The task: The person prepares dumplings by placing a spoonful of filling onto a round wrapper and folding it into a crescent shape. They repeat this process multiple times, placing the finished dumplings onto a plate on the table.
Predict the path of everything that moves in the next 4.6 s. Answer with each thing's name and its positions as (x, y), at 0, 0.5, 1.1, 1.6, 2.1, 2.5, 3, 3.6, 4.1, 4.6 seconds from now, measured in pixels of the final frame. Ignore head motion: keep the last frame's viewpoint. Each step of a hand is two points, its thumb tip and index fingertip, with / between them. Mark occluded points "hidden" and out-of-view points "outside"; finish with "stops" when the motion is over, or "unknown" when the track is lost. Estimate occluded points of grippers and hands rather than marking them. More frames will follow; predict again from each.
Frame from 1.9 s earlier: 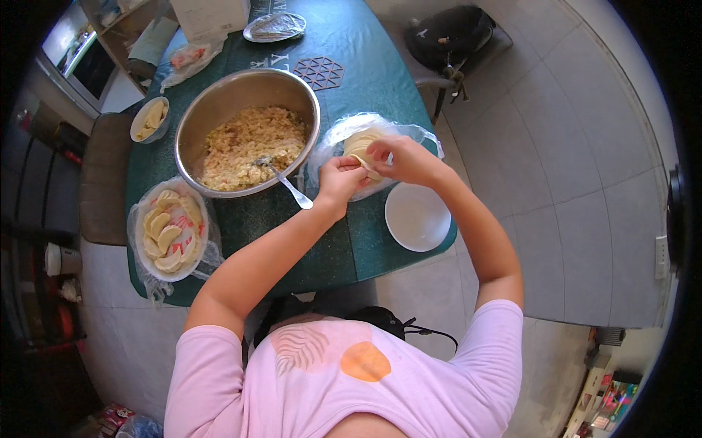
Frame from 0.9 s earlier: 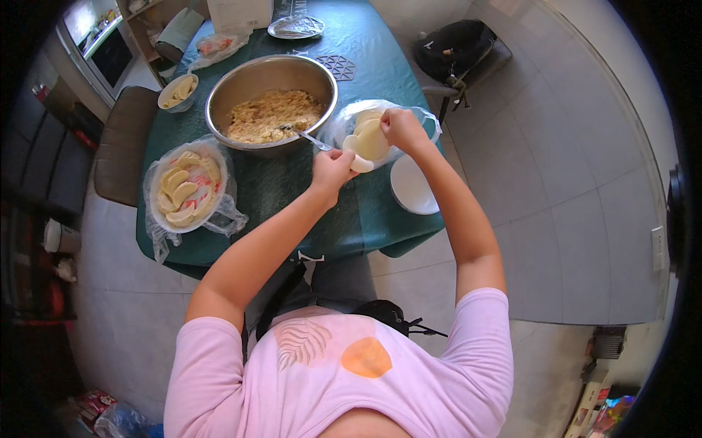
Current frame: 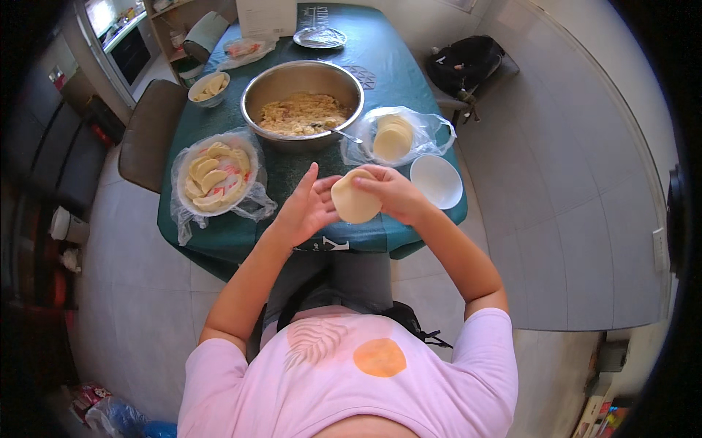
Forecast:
round dumpling wrapper: (355, 197) (313, 215) (277, 236) (267, 221) (268, 213) (275, 212) (273, 204) (262, 178) (281, 132) (299, 109)
metal spoon: (342, 134) (342, 130) (316, 119) (280, 85) (280, 102) (278, 108) (284, 92) (305, 103) (334, 61) (335, 68)
spoonful of dumpling filling: hidden hidden hidden hidden hidden hidden hidden (282, 125) (302, 75) (297, 93)
left hand: (315, 165)/(342, 176) (302, 206)/(317, 201) (268, 229)/(281, 218) (258, 211)/(260, 209) (258, 203)/(267, 197) (263, 201)/(276, 198) (263, 194)/(276, 191) (251, 168)/(263, 163) (259, 119)/(278, 114) (272, 99)/(293, 89)
right hand: (355, 179)/(346, 179) (347, 144)/(349, 131) (335, 118)/(333, 115) (286, 77)/(284, 79) (318, 122)/(297, 118) (319, 127)/(298, 123) (319, 106)/(310, 102) (332, 86)/(327, 95) (381, 49)/(368, 54) (387, 53)/(372, 57)

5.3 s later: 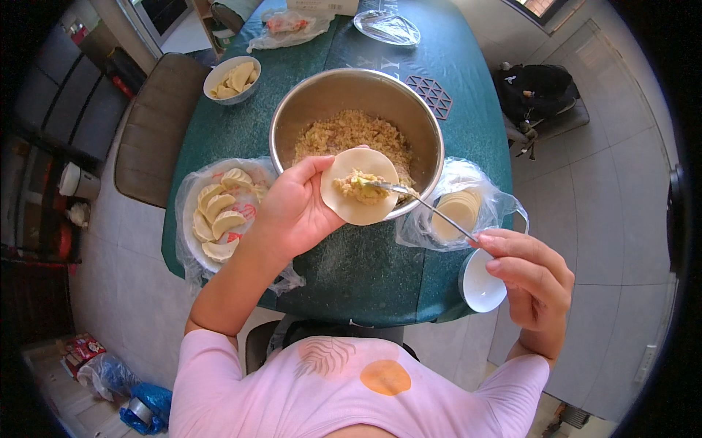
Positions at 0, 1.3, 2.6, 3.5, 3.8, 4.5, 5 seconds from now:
round dumpling wrapper: (360, 186) (293, 159) (343, 171) (301, 217) (393, 315) (468, 310) (469, 301)
metal spoon: (419, 200) (401, 154) (390, 184) (400, 218) stops
spoonful of dumpling filling: (361, 187) (292, 158) (340, 172) (300, 216) (391, 316) (469, 310) (470, 301)
left hand: (328, 157)/(361, 151) (256, 143)/(286, 134) (315, 179)/(345, 141) (269, 236)/(302, 185) (373, 328)/(407, 286) (454, 323)/(482, 293) (455, 316)/(482, 280)
right hand: (493, 273)/(485, 262) (428, 175)/(421, 164) (445, 250)/(440, 232) (445, 235)/(438, 214) (498, 274)/(488, 263) (492, 304)/(482, 297) (511, 298)/(498, 288)

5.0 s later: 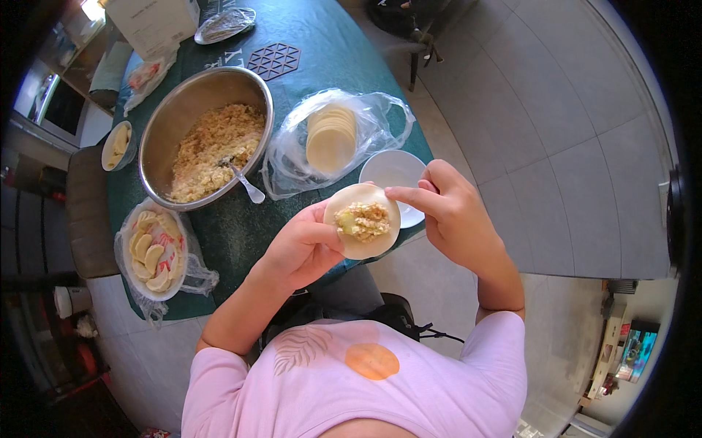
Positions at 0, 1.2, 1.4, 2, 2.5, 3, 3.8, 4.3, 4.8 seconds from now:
round dumpling wrapper: (362, 221) (349, 195) (353, 205) (347, 229) (346, 232) (339, 235) (333, 235) (336, 234) (331, 231)
spoonful of dumpling filling: (363, 221) (348, 193) (354, 202) (349, 216) (333, 220) (345, 232) (326, 227) (319, 230) (315, 228)
left hand: (346, 245)/(373, 193) (328, 212)/(354, 168) (341, 219)/(360, 180) (362, 223)/(358, 204) (364, 224)/(362, 219) (352, 223)/(352, 215) (345, 225)/(345, 218) (344, 232)/(351, 221) (347, 233)/(343, 223)
right hand: (423, 195)/(384, 191) (410, 209)/(395, 194) (391, 218)/(386, 207) (382, 224)/(385, 211) (377, 230)/(379, 220) (375, 232)/(376, 219) (366, 236)/(366, 222) (363, 236)/(363, 217) (362, 240)/(363, 223)

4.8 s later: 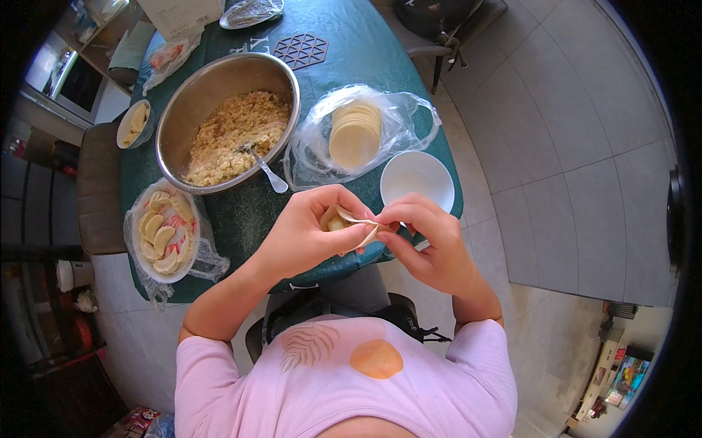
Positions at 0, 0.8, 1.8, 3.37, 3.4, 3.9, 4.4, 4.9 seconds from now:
spoonful of dumpling filling: (337, 223) (341, 228) (357, 228) (356, 221) (356, 222) (353, 214) (350, 207) hidden
left hand: (368, 231)/(364, 220) (369, 233)/(370, 224) (360, 227)/(362, 213) (349, 220)/(356, 210) (348, 219)/(355, 209) (351, 231)/(356, 213) (356, 233)/(338, 200) (351, 236)/(349, 199)
right hand: (382, 239)/(385, 222) (384, 233)/(384, 220) (387, 230)/(384, 215) (379, 225)/(377, 210) (377, 225)/(376, 211) (373, 226)/(367, 214) (369, 218)/(369, 199) (368, 217)/(362, 200)

